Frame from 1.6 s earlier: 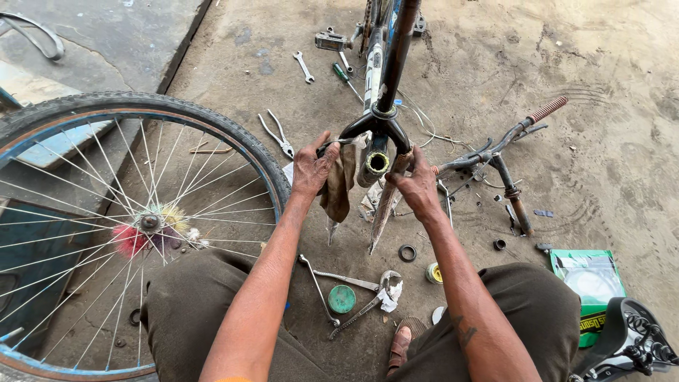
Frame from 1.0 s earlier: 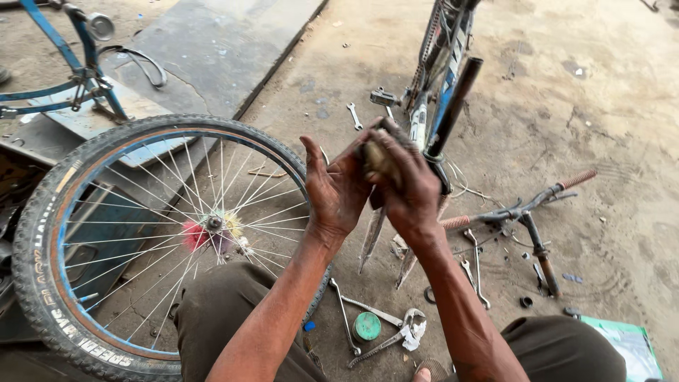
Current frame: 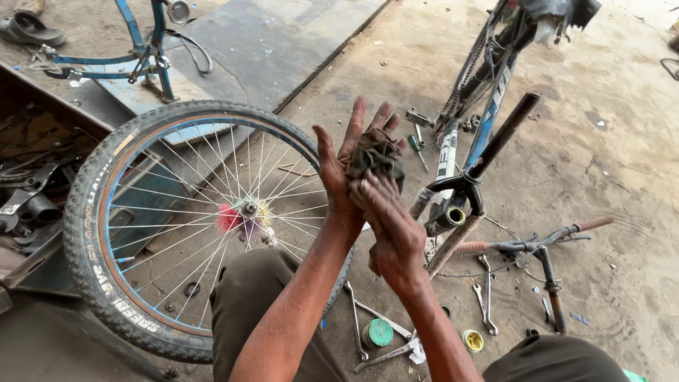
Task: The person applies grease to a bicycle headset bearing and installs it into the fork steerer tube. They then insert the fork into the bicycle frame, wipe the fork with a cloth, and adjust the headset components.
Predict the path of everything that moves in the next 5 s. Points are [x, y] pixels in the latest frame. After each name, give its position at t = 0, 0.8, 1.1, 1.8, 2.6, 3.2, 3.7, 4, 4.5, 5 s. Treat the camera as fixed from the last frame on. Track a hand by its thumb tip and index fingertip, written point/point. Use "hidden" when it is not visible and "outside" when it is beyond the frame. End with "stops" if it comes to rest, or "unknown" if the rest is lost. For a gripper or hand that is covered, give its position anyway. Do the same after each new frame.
dirty olive cloth rag: [376, 159] [320, 160] [303, 160] [364, 174] [352, 186] [360, 158] [355, 182] [354, 215] [364, 291] [364, 291]
left hand: [322, 129]/[365, 99] [305, 182]/[306, 183] [297, 150]/[303, 153] [376, 168]/[376, 179] [364, 169]/[363, 172] [372, 169]/[385, 172] [344, 162]/[357, 164] [349, 166]/[344, 178] [407, 192]/[398, 171] [457, 206]/[452, 171]
right hand: [370, 208]/[366, 184] [280, 181]/[301, 160] [304, 233]/[321, 178] [371, 203]/[398, 161] [376, 255]/[355, 197] [376, 169]/[377, 139] [353, 203]/[350, 187] [364, 262]/[358, 257] [507, 210]/[511, 185] [470, 199]/[493, 161]

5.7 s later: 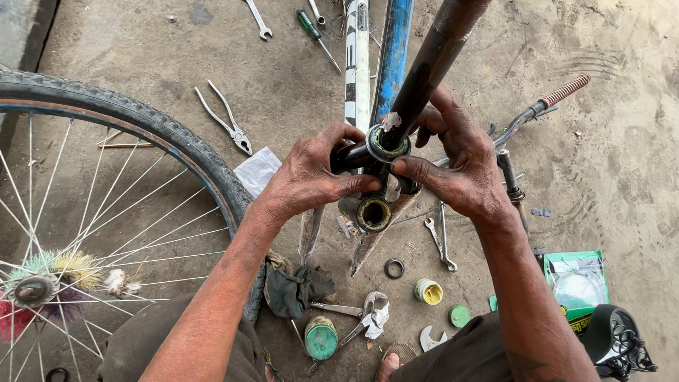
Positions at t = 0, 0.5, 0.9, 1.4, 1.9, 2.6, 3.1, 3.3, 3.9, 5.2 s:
left hand: [374, 191]/[363, 142] [371, 188]/[358, 153] [367, 189]/[356, 149] [368, 179]/[366, 113] [363, 167]/[359, 121] [378, 164]/[372, 112] [376, 165]/[369, 115] [375, 166]/[368, 116] [373, 165]/[367, 115] [358, 174]/[349, 85]
right hand: [394, 170]/[421, 83] [384, 173]/[404, 98] [383, 176]/[408, 96] [435, 158]/[438, 118] [432, 143]/[427, 116] [464, 134]/[432, 116] [464, 134]/[435, 118] [467, 133]/[437, 119] [473, 128]/[448, 116] [490, 127]/[469, 111]

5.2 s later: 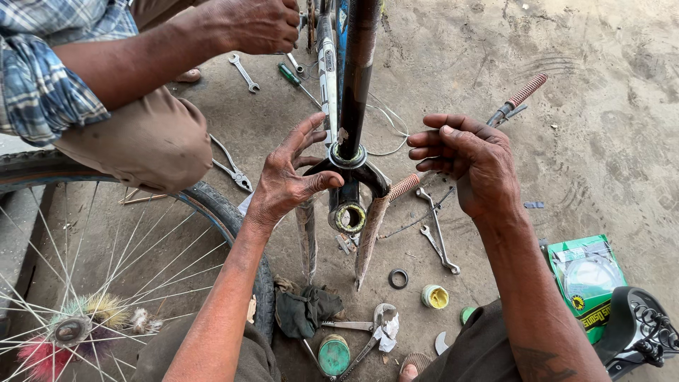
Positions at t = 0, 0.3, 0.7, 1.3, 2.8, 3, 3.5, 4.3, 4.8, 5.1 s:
black headset bearing ring: [347, 156] [347, 156] [347, 156] [347, 156] [347, 156] [347, 156] [348, 154] [356, 136] [358, 121] [355, 121]
left hand: [341, 188]/[323, 115] [348, 189]/[331, 123] [339, 187]/[323, 134] [326, 202]/[320, 174] [325, 204]/[319, 176] [327, 198]/[316, 161] [323, 192]/[313, 156] [322, 190]/[311, 145] stops
right hand: [448, 128]/[429, 119] [445, 134]/[429, 121] [446, 136]/[434, 120] [436, 144]/[429, 125] [468, 119]/[417, 117] [454, 125]/[405, 114] [351, 182]/[370, 89] [358, 161]/[376, 76] [363, 142]/[380, 59] [364, 143]/[379, 59]

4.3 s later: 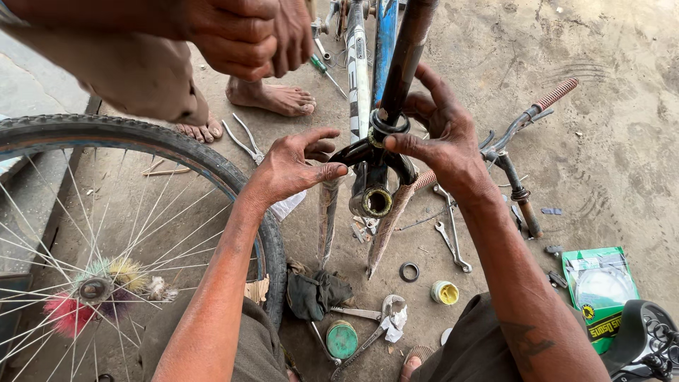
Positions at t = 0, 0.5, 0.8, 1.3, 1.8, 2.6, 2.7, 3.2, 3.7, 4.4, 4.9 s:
black headset bearing ring: [389, 121] [396, 105] [394, 104] [396, 103] [399, 99] [390, 122] [393, 115] [397, 105] [395, 108] [411, 48] hidden
left hand: [345, 176]/[335, 131] [342, 175]/[331, 131] [343, 174]/[332, 130] [344, 173]/[333, 130] [347, 173]/[337, 130] [349, 171]/[338, 129] [349, 171]/[338, 130] [347, 174]/[337, 132] [347, 175]/[336, 132] [349, 175]/[345, 130] [347, 163]/[346, 122]
right hand: [386, 148]/[411, 64] [395, 128]/[418, 47] [396, 129]/[417, 47] [397, 130]/[419, 45] [399, 126]/[421, 40] [392, 147]/[401, 72] [397, 140]/[408, 65] [401, 132]/[420, 47] [398, 137]/[418, 51] [414, 75]/[437, 51] unknown

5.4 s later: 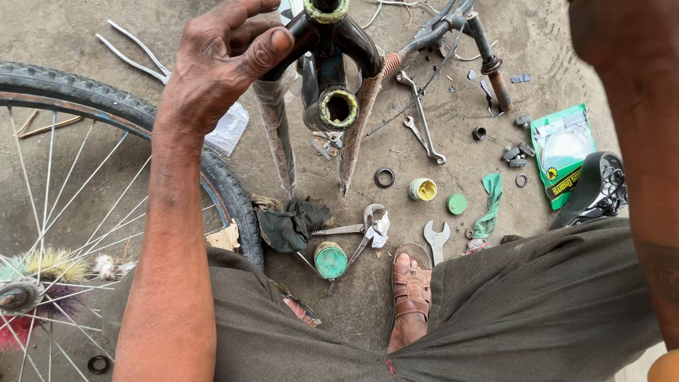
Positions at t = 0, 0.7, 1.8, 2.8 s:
black headset bearing ring: hidden [433, 153] [445, 121] [601, 5]
left hand: [283, 52]/outside [108, 14]/[153, 7] [400, 123]/[394, 96] outside

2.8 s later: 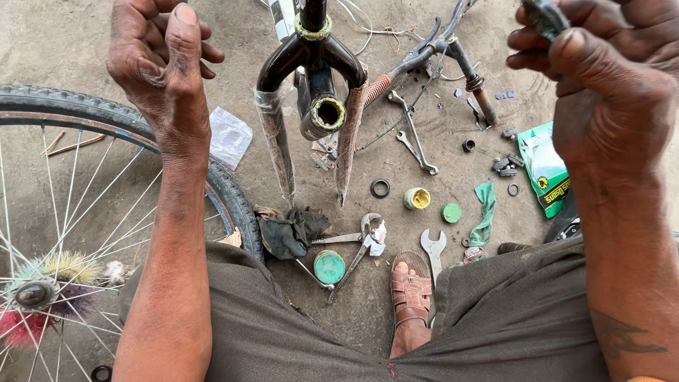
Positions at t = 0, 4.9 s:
black headset bearing ring: [545, 18] [481, 282]
right hand: [567, 53]/[568, 18] [467, 285]/[501, 271]

